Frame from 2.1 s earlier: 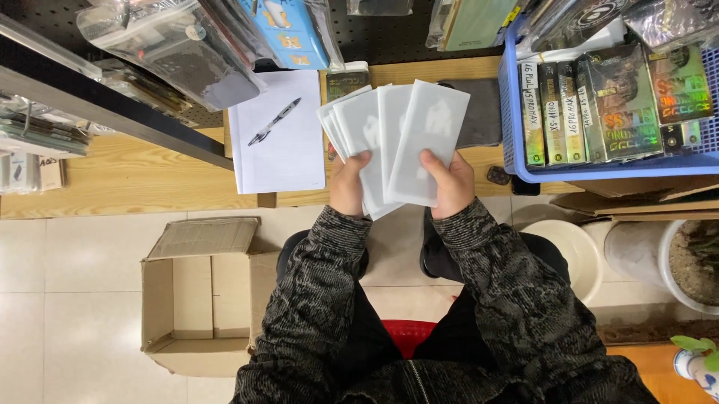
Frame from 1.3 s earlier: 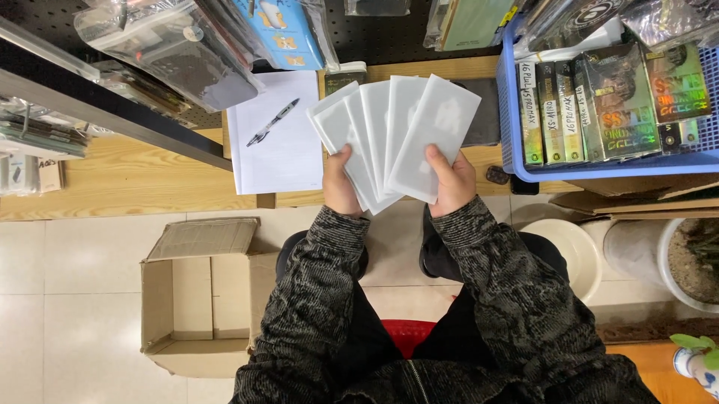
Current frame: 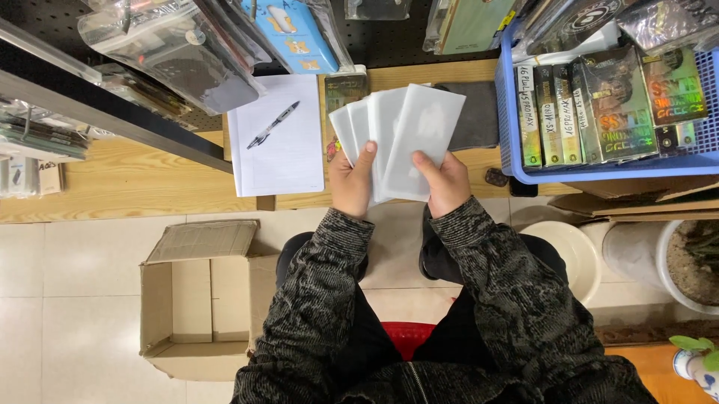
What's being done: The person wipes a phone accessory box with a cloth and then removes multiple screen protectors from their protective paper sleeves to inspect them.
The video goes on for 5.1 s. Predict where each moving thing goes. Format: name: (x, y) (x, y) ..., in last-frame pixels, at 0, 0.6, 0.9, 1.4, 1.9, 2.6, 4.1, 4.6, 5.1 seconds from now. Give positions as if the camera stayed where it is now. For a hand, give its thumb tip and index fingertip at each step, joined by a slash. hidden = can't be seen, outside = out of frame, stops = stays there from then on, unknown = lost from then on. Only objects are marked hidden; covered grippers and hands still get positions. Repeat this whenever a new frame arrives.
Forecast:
stack of screen protectors in white sleeves: (397, 141) (410, 104) (409, 104) (403, 104) (403, 107) (401, 114) (405, 110) (404, 111) (391, 106)
left hand: (372, 140)/(375, 141) (388, 118)/(394, 103) (394, 118)/(395, 96) (396, 124)/(378, 82) (392, 116)/(385, 91) (393, 124)/(378, 101) (399, 158)/(409, 126) (404, 157)/(409, 125) (406, 164)/(396, 114)
right hand: (407, 149)/(414, 145) (407, 118)/(421, 101) (407, 117)/(429, 89) (404, 119)/(424, 88) (412, 124)/(422, 99) (415, 126)/(415, 126) (412, 143)/(426, 124) (415, 137)/(429, 124) (421, 124)/(422, 126)

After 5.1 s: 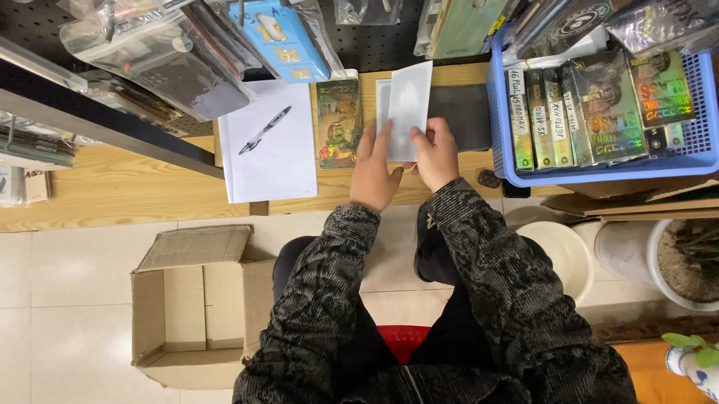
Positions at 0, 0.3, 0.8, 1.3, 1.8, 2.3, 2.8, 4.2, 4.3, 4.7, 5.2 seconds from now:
stack of screen protectors in white sleeves: (384, 112) (389, 115) (398, 119) stops
white paper sleeve: (409, 112) (407, 123) (365, 173) (373, 184) (376, 182) (421, 230) (434, 248) (403, 233) (399, 231) (355, 211) (363, 214)
black screen protector with gorilla logo: hidden hidden hidden hidden (370, 120) (434, 172) (464, 166) (407, 216) (404, 213) (379, 198) (389, 200)
left hand: (399, 169)/(389, 120) (370, 180)/(362, 153) (323, 148)/(377, 130) (327, 153)/(398, 147) (336, 160)/(409, 163) (388, 185)/(457, 207) (413, 202)/(479, 234) (378, 174)/(433, 182) (371, 173)/(429, 182) (346, 162)/(405, 168) (357, 164)/(403, 156)
right hand: (414, 130)/(416, 132) (421, 151)/(425, 144) (389, 193)/(382, 184) (374, 217)/(380, 233) (387, 217)/(380, 215) (460, 168)/(415, 146) (507, 144)/(458, 108) (442, 164)/(409, 146) (445, 154)/(419, 135) (438, 140)/(436, 166) (404, 187)/(401, 133)

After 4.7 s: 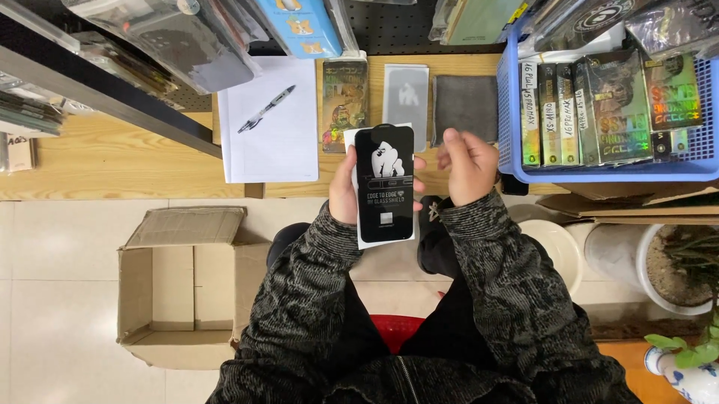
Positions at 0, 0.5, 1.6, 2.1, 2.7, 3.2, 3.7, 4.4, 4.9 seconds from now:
white paper sleeve: (358, 196) (366, 199) (326, 180) (360, 193) (320, 171) (332, 179) (365, 201) (344, 183) (368, 201)
black screen protector with gorilla logo: (384, 184) (394, 187) (349, 166) (387, 186) (344, 163) (360, 166) (393, 197) (369, 174) (393, 193)
left hand: (352, 145)/(412, 155) (364, 147)/(412, 143) (305, 128)/(365, 121) (356, 138)/(397, 131) (302, 123)/(362, 121) (324, 126)/(380, 129) (379, 149)/(419, 151) (345, 134)/(399, 135) (386, 138)/(421, 138)
right hand: (448, 128)/(442, 155) (413, 174)/(412, 117) (373, 259)/(346, 211) (389, 204)/(381, 148) (353, 276)/(325, 233) (360, 267)/(331, 228) (412, 203)/(387, 161) (363, 250)/(339, 211) (392, 220)/(370, 176)

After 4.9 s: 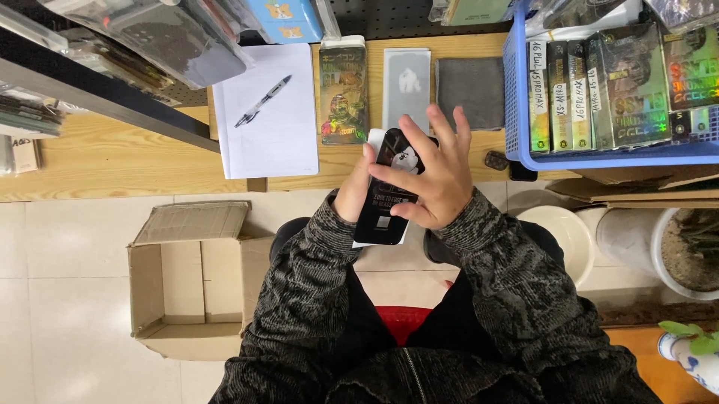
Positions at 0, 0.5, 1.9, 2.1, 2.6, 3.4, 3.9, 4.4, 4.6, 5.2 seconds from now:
white paper sleeve: (366, 198) (377, 184) (320, 150) (366, 187) (359, 186) (356, 194) (363, 196) (341, 180) (355, 178) (390, 178)
black screen protector with gorilla logo: (392, 189) (399, 195) (341, 152) (343, 152) (326, 144) (325, 146) (335, 146) (351, 151) (369, 161) (407, 178)
left hand: (382, 132)/(421, 130) (378, 148)/(421, 147) (307, 126)/(328, 119) (295, 123)/(349, 109) (281, 127)/(321, 102) (273, 127)/(300, 93) (284, 128)/(307, 95) (305, 121)/(338, 101) (342, 129)/(358, 107) (420, 185)/(405, 118)
right hand: (392, 217)/(367, 171) (414, 193)/(401, 134) (391, 224)/(367, 178) (396, 215)/(371, 168) (398, 225)/(371, 184) (399, 221)/(377, 171) (388, 238)/(367, 190) (380, 255)/(356, 213) (389, 240)/(361, 202) (430, 164)/(419, 120)

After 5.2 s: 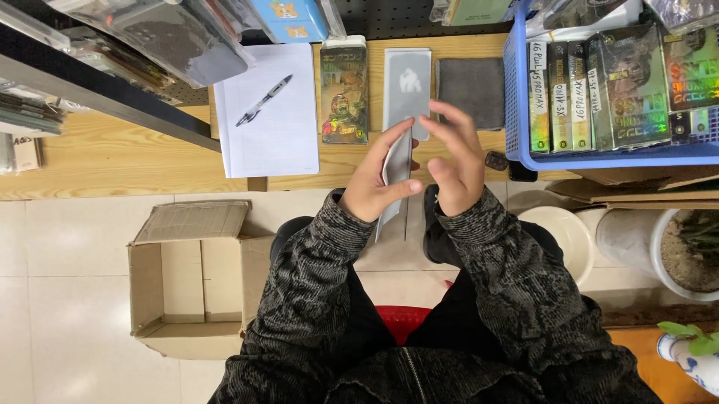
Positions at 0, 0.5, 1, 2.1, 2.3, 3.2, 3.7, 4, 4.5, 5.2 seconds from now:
white paper sleeve: (392, 176) (378, 162) (380, 165) (381, 165) (381, 165) (383, 166) (384, 167) (383, 167) (381, 166) (395, 157)
black screen protector with gorilla logo: (409, 176) (426, 166) (435, 171) (432, 171) (432, 172) (431, 171) (430, 170) (430, 170) (429, 169) (416, 162)
left hand: (422, 183)/(407, 117) (399, 148)/(372, 103) (390, 150)/(374, 110) (391, 146)/(382, 110) (390, 145)/(381, 108) (393, 148)/(386, 114) (390, 143)/(386, 113) (389, 142)/(384, 114) (389, 134)/(380, 105) (425, 170)/(397, 110)
right hand: (432, 162)/(421, 119) (458, 128)/(432, 96) (484, 127)/(428, 107) (482, 119)/(423, 103) (484, 119)/(419, 102) (478, 125)/(422, 111) (477, 120)/(422, 109) (477, 121)/(420, 109) (472, 130)/(420, 111) (443, 141)/(435, 102)

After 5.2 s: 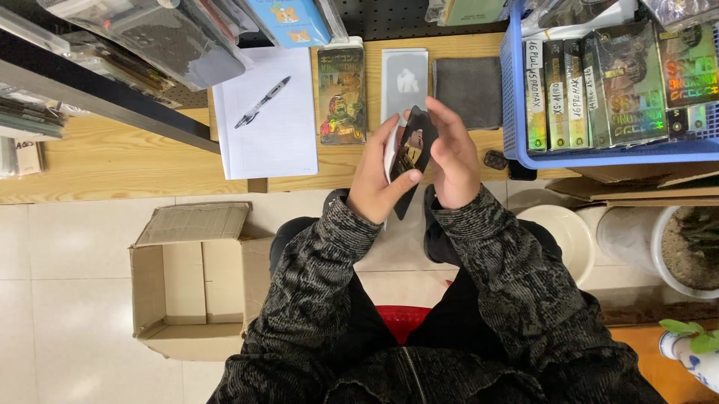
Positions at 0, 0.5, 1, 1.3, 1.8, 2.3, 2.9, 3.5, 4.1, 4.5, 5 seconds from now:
white paper sleeve: (391, 157) (394, 158) (394, 157) (375, 198) (376, 203) (377, 205) (377, 206) (376, 205) (374, 192) (375, 191) (368, 193)
black screen protector with gorilla logo: (412, 162) (418, 141) (419, 140) (390, 158) (390, 166) (391, 169) (393, 167) (390, 161) (401, 168) stops
left hand: (421, 169)/(392, 110) (428, 174)/(388, 115) (429, 172)/(387, 113) (361, 151)/(409, 135) (353, 153)/(413, 146) (357, 155)/(416, 154) (354, 147)/(421, 154) (360, 144)/(416, 140) (377, 146)/(420, 150) (385, 153)/(425, 155) (367, 152)/(421, 154)
right hand: (438, 141)/(430, 102) (432, 139)/(444, 107) (467, 121)/(460, 111) (449, 127)/(445, 115) (423, 144)/(415, 142) (422, 139)/(411, 145) (429, 134)/(418, 147) (423, 134)/(415, 156) (418, 167)/(412, 115) (430, 160)/(419, 110) (442, 121)/(449, 115)

